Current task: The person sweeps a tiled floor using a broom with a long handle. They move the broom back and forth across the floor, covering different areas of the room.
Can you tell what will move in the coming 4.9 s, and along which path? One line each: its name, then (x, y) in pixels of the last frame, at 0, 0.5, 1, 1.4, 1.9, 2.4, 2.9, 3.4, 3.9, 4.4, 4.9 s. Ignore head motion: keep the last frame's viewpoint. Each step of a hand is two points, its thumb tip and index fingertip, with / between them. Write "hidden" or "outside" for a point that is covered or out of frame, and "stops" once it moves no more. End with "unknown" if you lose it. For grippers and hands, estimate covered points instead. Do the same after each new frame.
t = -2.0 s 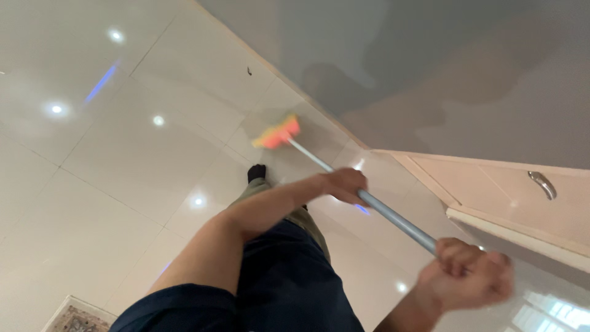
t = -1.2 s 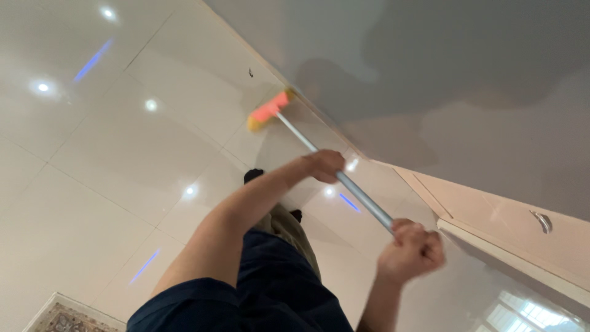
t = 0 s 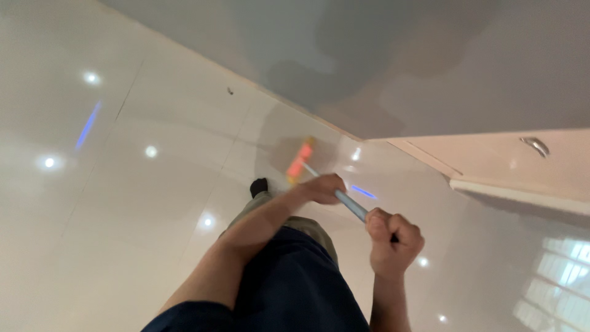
long-handled broom with orange head and yellow bristles: (313, 172) (240, 151) (298, 261) (257, 255) (162, 158) (158, 142) (224, 150) (136, 97) (219, 118) (188, 78) (81, 44)
left hand: (341, 200)/(341, 197) (275, 173)/(272, 171) (339, 272)/(334, 266) (302, 267)/(300, 263) (215, 181)/(214, 183) (230, 173)/(230, 173) (276, 181)/(281, 172) (200, 120)/(202, 119) (297, 131)/(297, 130) (259, 114)/(261, 113) (158, 88)/(162, 88)
right hand: (374, 214)/(387, 241) (330, 210)/(332, 229) outside outside (232, 222)/(235, 246) (257, 215)/(262, 227) (203, 183)/(212, 197) (240, 118)/(245, 138) (337, 86)/(343, 84) (216, 80)/(239, 103) (110, 61)/(130, 82)

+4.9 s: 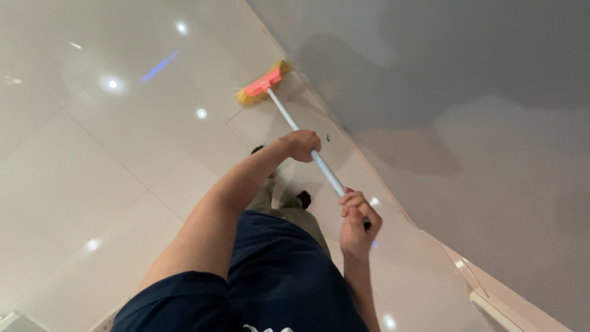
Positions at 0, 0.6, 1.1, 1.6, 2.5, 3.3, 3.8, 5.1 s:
long-handled broom with orange head and yellow bristles: (293, 125) (318, 161) (319, 170) (256, 105) (337, 220) (291, 159) (343, 198) (277, 100)
left hand: (310, 156)/(312, 156) (357, 198)/(355, 196) (345, 203)/(342, 199) (278, 141)/(280, 141) (345, 228)/(352, 223) (327, 187)/(326, 184) (344, 217)/(349, 214) (325, 161)/(321, 158)
right hand: (352, 206)/(353, 221) (447, 249)/(437, 268) (348, 223)/(347, 239) (312, 186)/(303, 192) (340, 243)/(341, 257) (415, 265)/(396, 280) (306, 206)/(311, 211) (377, 130)/(352, 168)

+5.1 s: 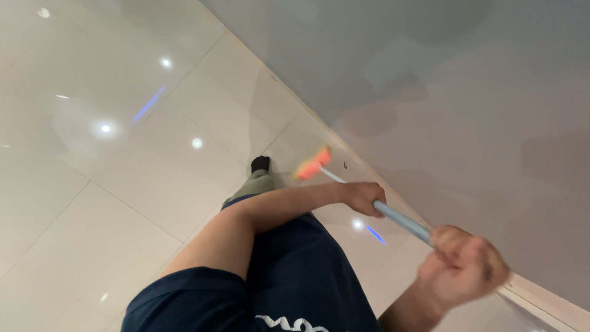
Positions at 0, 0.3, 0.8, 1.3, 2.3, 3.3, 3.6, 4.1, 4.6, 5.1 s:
long-handled broom with orange head and yellow bristles: (338, 179) (350, 188) (250, 116) (307, 187) (200, 128) (242, 156) (222, 126) (192, 86) (266, 124) (214, 68)
left hand: (378, 216)/(372, 212) (359, 208)/(360, 205) (278, 144)/(279, 144) (346, 210)/(343, 208) (245, 158)/(246, 159) (278, 200)/(278, 196) (267, 174)/(266, 173) (237, 132)/(238, 131) (303, 174)/(297, 169) (258, 115)/(258, 117)
right hand: (476, 238)/(456, 265) (363, 206)/(363, 220) (324, 168)/(314, 177) (438, 277)/(422, 302) (257, 198)/(249, 205) (220, 173)/(220, 184) (241, 183)/(235, 203) (265, 154)/(253, 171) (268, 134)/(265, 148) (296, 111)/(288, 131)

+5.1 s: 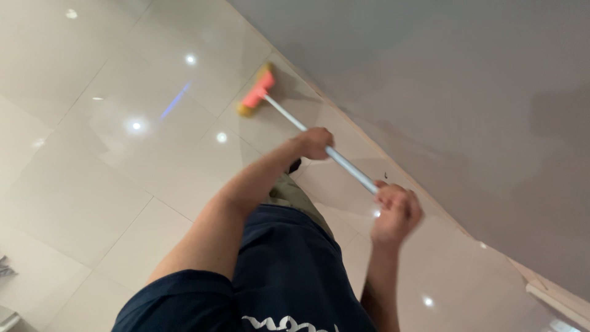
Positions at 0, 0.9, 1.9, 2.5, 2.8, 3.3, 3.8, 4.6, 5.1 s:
long-handled broom with orange head and yellow bristles: (299, 124) (340, 165) (177, 63) (190, 45) (132, 6) (107, 12) (185, 63) (103, 70) (201, 177)
left hand: (325, 153)/(325, 154) (356, 185)/(360, 175) (252, 97)/(254, 97) (262, 83)/(264, 84) (215, 39)/(216, 42) (201, 37)/(204, 38) (250, 92)/(250, 92) (189, 91)/(191, 89) (271, 194)/(274, 190)
right hand: (406, 194)/(392, 206) (340, 187)/(347, 196) (301, 78)/(294, 114) (146, 24)/(163, 50) outside/(169, 4) outside/(198, 7) (130, 38)/(140, 65) (201, 90)/(203, 115) (176, 236)/(178, 245)

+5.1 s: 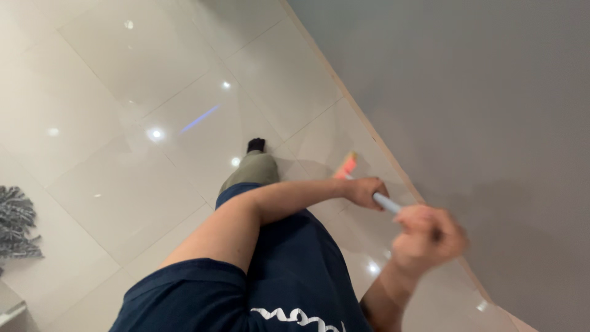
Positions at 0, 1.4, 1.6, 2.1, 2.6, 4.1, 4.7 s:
long-handled broom with orange head and yellow bristles: (354, 180) (182, 47) (182, 43) (239, 76) (225, 43) (245, 16) outside
left hand: (379, 210)/(381, 207) (226, 92)/(228, 97) (225, 89)/(229, 92) (297, 123)/(296, 125) (275, 96)/(274, 98) (286, 58)/(286, 61) (371, 30)/(368, 34)
right hand: (428, 209)/(413, 219) (243, 76)/(252, 95) (250, 78)/(255, 95) (323, 55)/(319, 94) (274, 42)/(279, 69) (332, 5)/(329, 28) outside

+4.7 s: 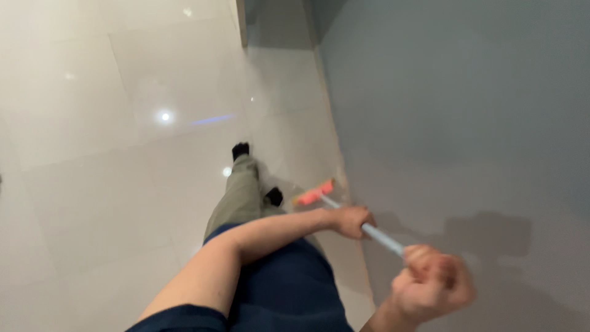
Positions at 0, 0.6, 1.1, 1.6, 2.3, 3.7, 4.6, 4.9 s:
long-handled broom with orange head and yellow bristles: (336, 205) (260, 127) (286, 115) (252, 66) (270, 1) (278, 108) (233, 139) (218, 189)
left hand: (372, 238)/(368, 236) (293, 158)/(288, 159) (327, 153)/(329, 154) (300, 96)/(293, 103) (309, 31)/(299, 39) (315, 155)/(310, 156) (281, 188)/(277, 186) (257, 237)/(259, 235)
right hand: (445, 252)/(429, 278) (334, 182)/(333, 201) (367, 118)/(362, 144) (324, 85)/(327, 110) (289, 35)/(299, 44) (323, 102)/(322, 120) (307, 208)/(282, 249) (207, 211)/(201, 231)

